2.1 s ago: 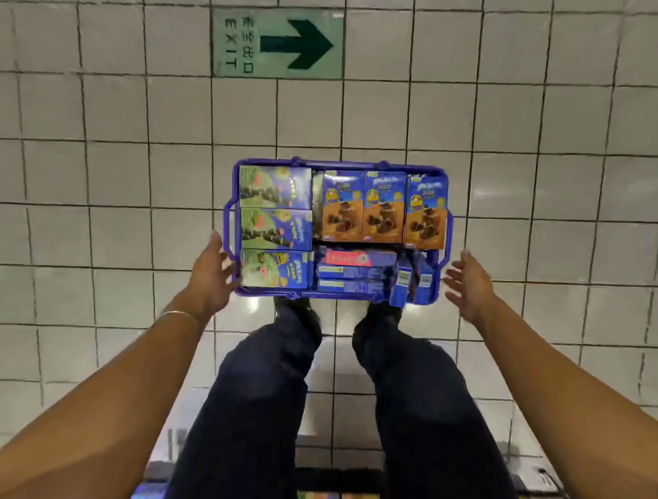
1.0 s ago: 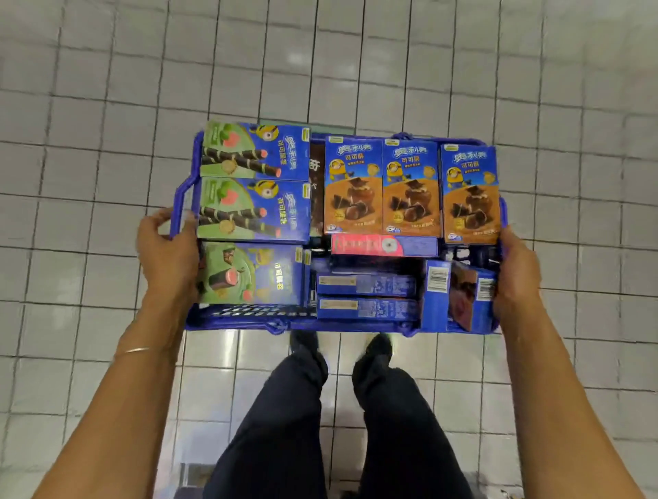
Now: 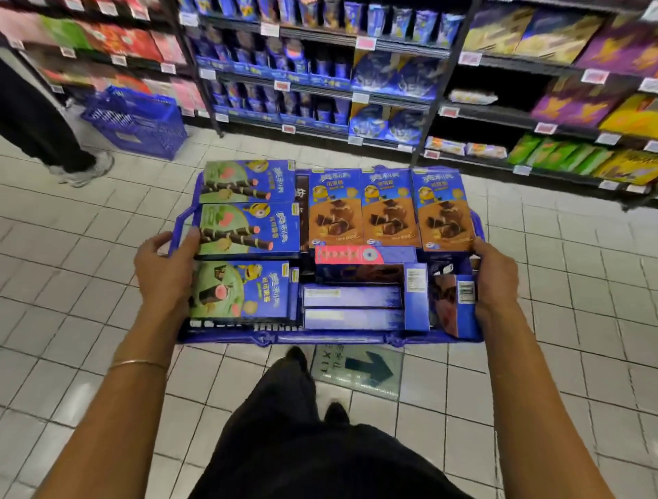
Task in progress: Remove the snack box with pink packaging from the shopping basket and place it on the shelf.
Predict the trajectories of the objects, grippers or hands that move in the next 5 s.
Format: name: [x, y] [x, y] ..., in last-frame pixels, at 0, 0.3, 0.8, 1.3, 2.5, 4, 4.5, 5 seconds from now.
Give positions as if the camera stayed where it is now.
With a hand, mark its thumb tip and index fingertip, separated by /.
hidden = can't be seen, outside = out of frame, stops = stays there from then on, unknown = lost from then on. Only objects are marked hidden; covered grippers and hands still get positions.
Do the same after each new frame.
blue shopping basket: [331, 257] [310, 174] [305, 103] [304, 107] [312, 148] [305, 144] stops
pink Oreo box with single roll picture: [415, 296] [415, 296] [415, 296] [415, 296] [415, 296] [296, 131] [297, 130] [300, 126]
pink Oreo box with single roll picture: [365, 256] [365, 256] [365, 256] [365, 256] [365, 256] [318, 147] [326, 128] [316, 130]
left hand: [194, 223]/[175, 230] [208, 150]/[196, 162] [229, 85]/[224, 102] [253, 94]/[253, 106] [277, 136]/[267, 139] [294, 124]/[295, 125] [294, 126]/[294, 124] [296, 119]/[303, 126]
right hand: [465, 238]/[459, 252] [411, 152]/[409, 165] [375, 89]/[372, 97] [353, 98]/[350, 108] [347, 140]/[359, 150] [317, 149]/[320, 142] [330, 124]/[329, 129] [314, 136]/[313, 135]

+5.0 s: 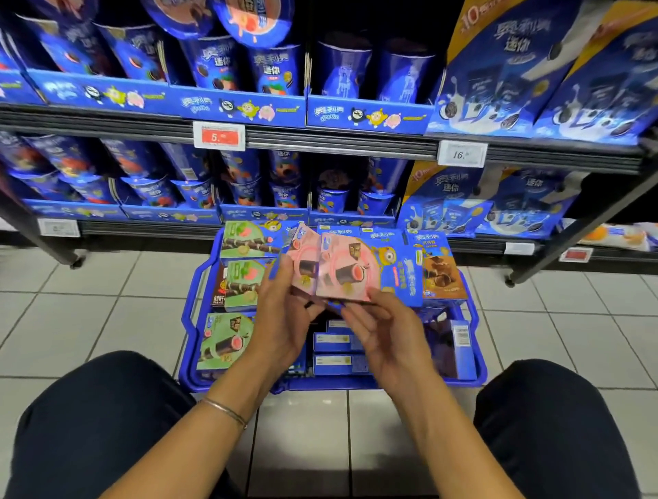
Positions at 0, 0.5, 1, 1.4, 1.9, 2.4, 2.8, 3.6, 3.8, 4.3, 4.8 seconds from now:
pink Oreo box with single roll picture: [305, 262] [305, 267] [332, 288] [328, 290] [347, 294] [331, 279] hidden hidden hidden hidden hidden
pink Oreo box with single roll picture: [368, 270] [348, 270] [356, 301] [352, 299] [344, 288] [325, 273] [303, 262] hidden hidden hidden hidden
pink strawberry Oreo wafer stick box: [452, 348] [452, 348] [452, 348] [452, 348] [445, 349] [456, 285] [354, 242] [310, 256] [313, 263] [297, 255] [298, 254]
left hand: [295, 250]/[310, 254] [330, 278]/[330, 263] [346, 289]/[341, 270] [352, 299]/[349, 285] [343, 283]/[324, 281] [311, 255]/[334, 268] [290, 235]/[297, 247] [308, 251]/[307, 247] [311, 253]/[305, 254] [291, 244]/[317, 254] [290, 240]/[315, 250]
right hand: [363, 292]/[358, 290] [350, 280]/[335, 281] [350, 295]/[360, 259] [352, 279]/[358, 265] [429, 325]/[460, 318] [479, 259]/[481, 250] [380, 261]/[371, 251] [338, 267]/[336, 253] [338, 273]/[323, 263] [343, 370]/[350, 317] [347, 349]/[349, 326]

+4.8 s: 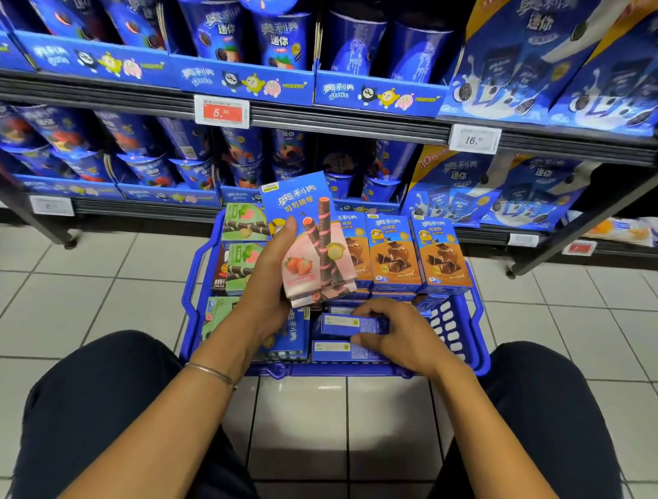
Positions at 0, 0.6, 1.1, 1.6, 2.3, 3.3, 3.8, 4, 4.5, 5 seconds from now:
pink strawberry Oreo wafer stick box: [308, 236] [290, 224] [303, 246] hidden hidden hidden hidden hidden hidden hidden
pink strawberry Oreo wafer stick box: [355, 325] [417, 265] [356, 235] [337, 250] [311, 231] [316, 237] hidden hidden hidden hidden
pink strawberry Oreo wafer stick box: [350, 351] [350, 351] [350, 351] [350, 351] [349, 349] [367, 216] [339, 62] hidden hidden hidden
left hand: [296, 222]/[321, 234] [276, 214]/[315, 222] [308, 221]/[319, 226] [326, 234]/[322, 230] [294, 220]/[317, 224] [315, 231]/[314, 226] [297, 151]/[291, 179] outside unknown
right hand: [351, 336]/[353, 313] [437, 247]/[423, 249] [386, 204]/[372, 211] [374, 214]/[365, 219] [348, 362]/[349, 342] [384, 222]/[380, 222] [362, 124]/[361, 141] outside unknown

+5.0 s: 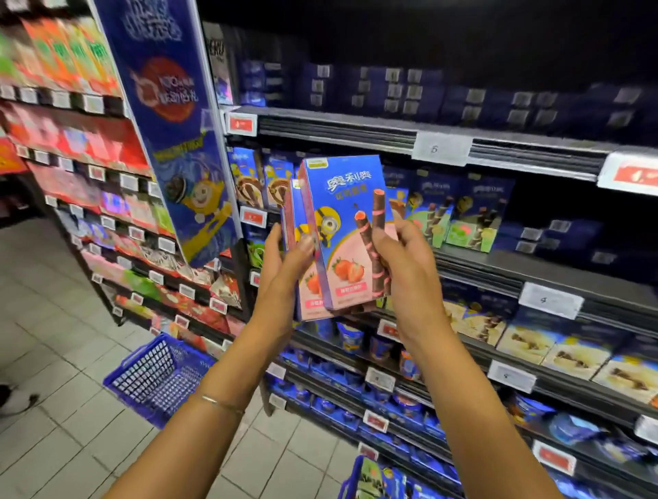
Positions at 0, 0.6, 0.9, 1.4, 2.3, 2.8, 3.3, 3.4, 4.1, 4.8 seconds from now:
pink strawberry Oreo wafer stick box: hidden hidden hidden hidden hidden [192, 77] [223, 89] [220, 85] [230, 70] [234, 75]
pink strawberry Oreo wafer stick box: [306, 252] [257, 152] [213, 114] [187, 104] [180, 87] [189, 64] [269, 42] [283, 54] [280, 62] [274, 56]
pink strawberry Oreo wafer stick box: [349, 233] [292, 142] [259, 72] [255, 62] [221, 50] [170, 8] stops
left hand: [315, 239]/[296, 225] [261, 155]/[250, 146] [216, 123]/[205, 113] [205, 115]/[213, 114] [201, 98]/[216, 102] [199, 73]/[220, 88] [205, 70]/[216, 76] [203, 68]/[215, 73] [214, 58]/[226, 59] [215, 59]/[230, 65]
right hand: [375, 231]/[371, 236] [316, 151]/[311, 155] [300, 96]/[294, 93] [277, 80]/[290, 76] [251, 63]/[269, 80] [237, 93]/[248, 99] [308, 61]/[316, 71] [313, 71]/[327, 76] [306, 86]/[317, 82] [297, 83]/[307, 88]

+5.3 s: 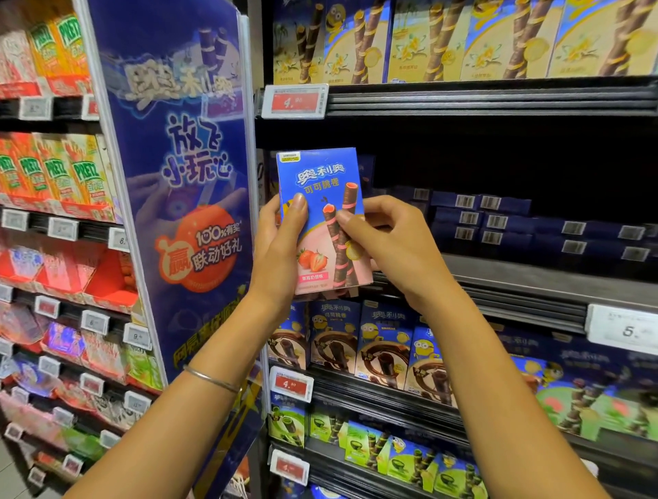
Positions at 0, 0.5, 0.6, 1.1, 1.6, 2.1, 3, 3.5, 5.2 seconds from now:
pink Oreo box with single roll picture: hidden hidden hidden [320, 232] hidden hidden [347, 200] [360, 200] [514, 211]
pink Oreo box with single roll picture: hidden hidden hidden [313, 229] [320, 230] [327, 230] [455, 192] [450, 205] [449, 204]
pink strawberry Oreo wafer stick box: [325, 221] [347, 223] [355, 216] [415, 205] [397, 200] [395, 201] [400, 204] stops
left hand: [303, 202]/[303, 202] [297, 204]/[315, 217] [300, 206]/[315, 218] [282, 196]/[300, 212] [289, 195]/[305, 213] [295, 194]/[311, 211] [329, 184]/[322, 189] [342, 185]/[335, 189] unknown
right hand: [342, 209]/[347, 210] [365, 217]/[369, 216] [375, 213]/[377, 215] [432, 213]/[433, 221] [409, 211]/[424, 199] [415, 200]/[420, 202] [473, 195]/[477, 185] [473, 194]/[479, 195] [537, 219]/[540, 211]

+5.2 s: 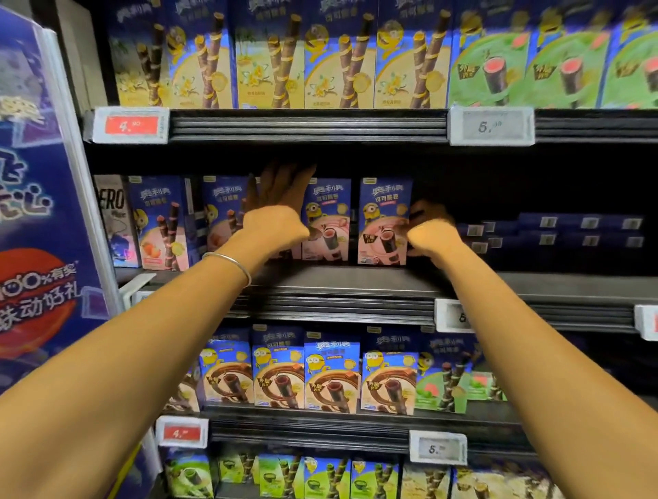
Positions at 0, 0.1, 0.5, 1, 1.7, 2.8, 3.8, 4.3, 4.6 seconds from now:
right hand: [402, 227]/[405, 219] [394, 226]/[403, 219] [386, 224]/[394, 214] [380, 228]/[394, 214] [405, 200]/[407, 199] outside outside outside outside

